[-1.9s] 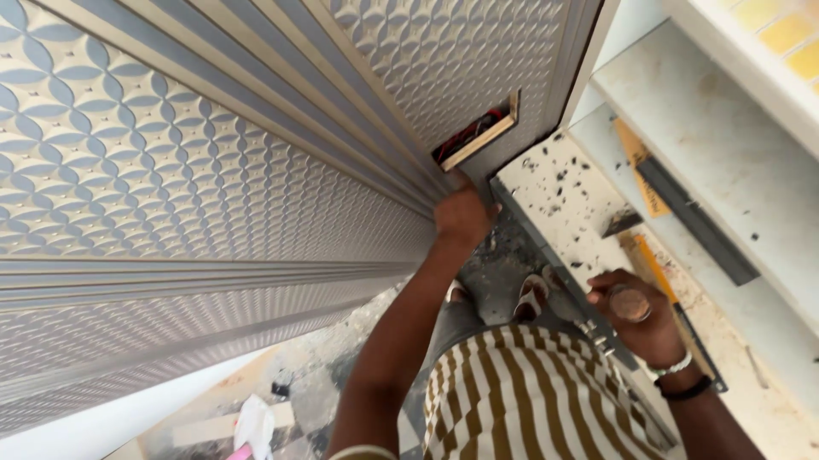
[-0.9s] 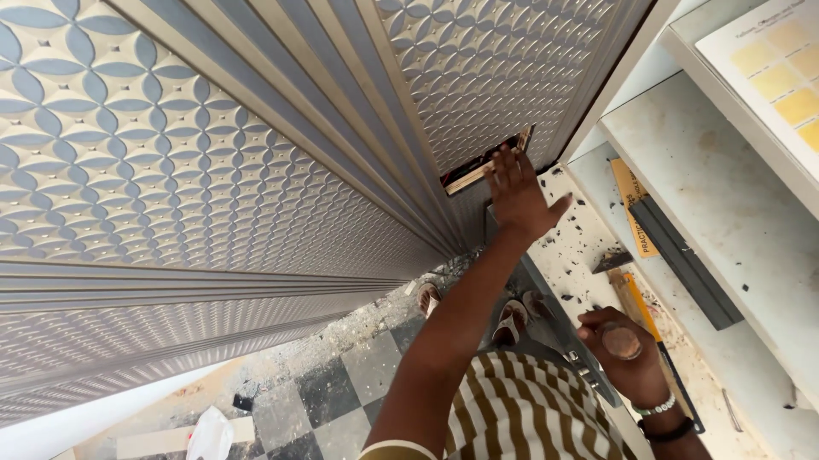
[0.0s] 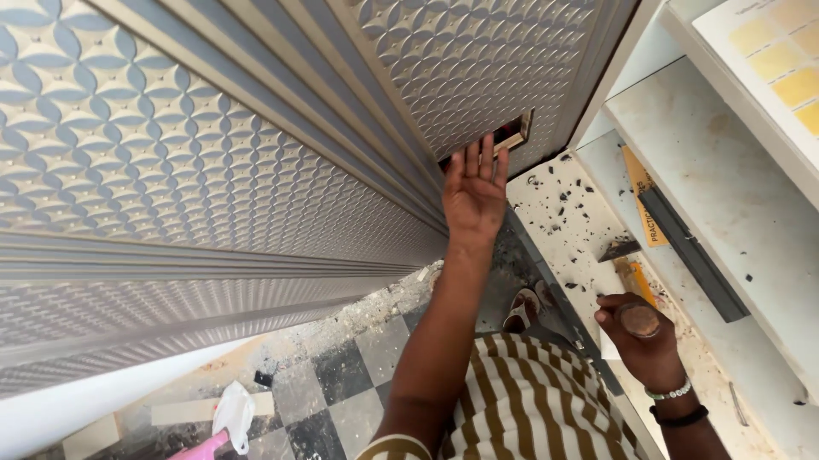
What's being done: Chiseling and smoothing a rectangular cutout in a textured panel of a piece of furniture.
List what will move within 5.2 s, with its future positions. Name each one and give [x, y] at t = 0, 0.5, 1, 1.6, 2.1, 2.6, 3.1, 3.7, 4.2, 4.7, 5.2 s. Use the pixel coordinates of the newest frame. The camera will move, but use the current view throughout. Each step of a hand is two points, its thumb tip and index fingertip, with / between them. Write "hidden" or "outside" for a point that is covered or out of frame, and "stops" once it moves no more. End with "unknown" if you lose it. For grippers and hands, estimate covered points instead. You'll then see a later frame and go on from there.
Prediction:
metal file with wooden handle: [636, 319] [628, 324] [636, 320] [631, 319] [628, 320] [630, 320] [621, 320] [552, 238] [548, 176] [547, 166] [550, 174]
left hand: [460, 153]/[467, 155] [535, 129]/[537, 120] [510, 137]/[517, 139] [512, 144]/[516, 142] [542, 159]/[526, 144] [526, 120]/[522, 124] [523, 150]/[511, 132] [550, 191]/[566, 205] [538, 139]/[559, 167] [545, 148]/[552, 176] [544, 159]/[547, 183]
right hand: [600, 313]/[604, 307] [596, 319]/[599, 311] [606, 319]/[608, 311] [601, 316]/[603, 307] [601, 318]/[600, 309] [603, 320]/[603, 310] [595, 316]/[595, 300] [566, 303]/[543, 291] [534, 239]/[536, 234] [540, 223]/[554, 228] [536, 222]/[551, 224]

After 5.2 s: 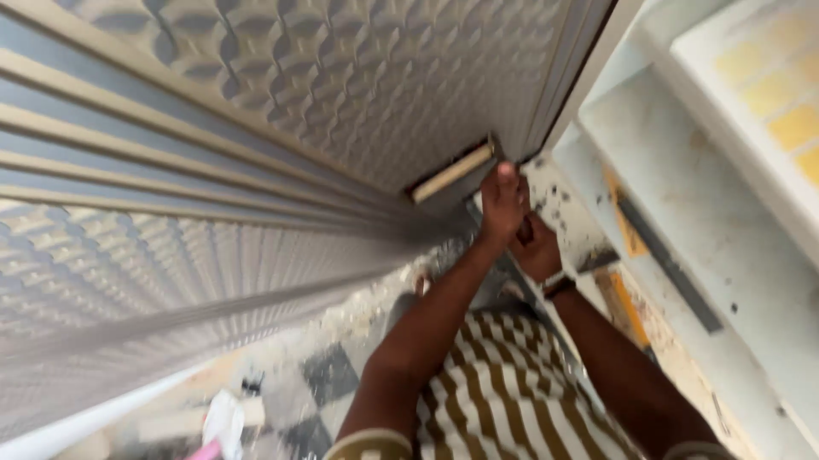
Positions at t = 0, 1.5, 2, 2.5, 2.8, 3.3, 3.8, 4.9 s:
metal file with wooden handle: [514, 187] hidden hidden [375, 436] outside outside outside outside
left hand: [502, 177]/[510, 198] [446, 191]/[435, 183] [464, 283]/[459, 274] [358, 454]/[364, 434] outside outside outside outside

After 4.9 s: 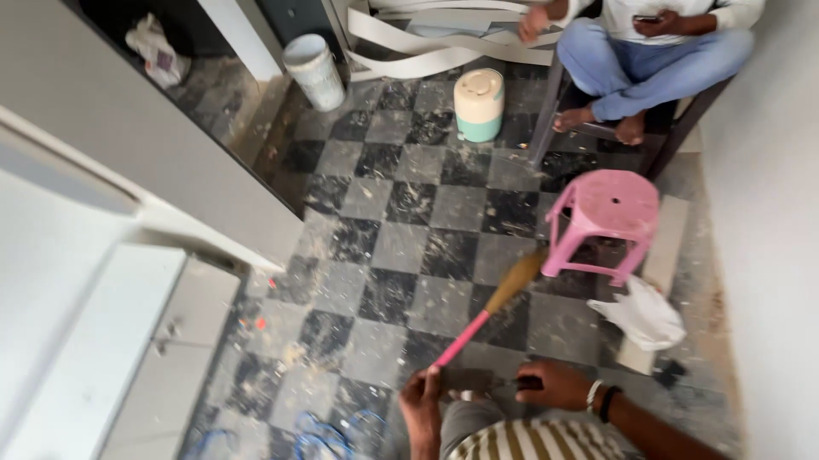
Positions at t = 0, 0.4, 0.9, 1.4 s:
metal file with wooden handle: [484, 381] [462, 245] [354, 262] [310, 257]
left hand: [427, 368]/[434, 371] [418, 258]/[425, 261] [320, 288]/[334, 286] [260, 291]/[272, 285]
right hand: [516, 396]/[517, 382] [501, 243]/[494, 230] [369, 251]/[376, 246] [336, 239]/[341, 229]

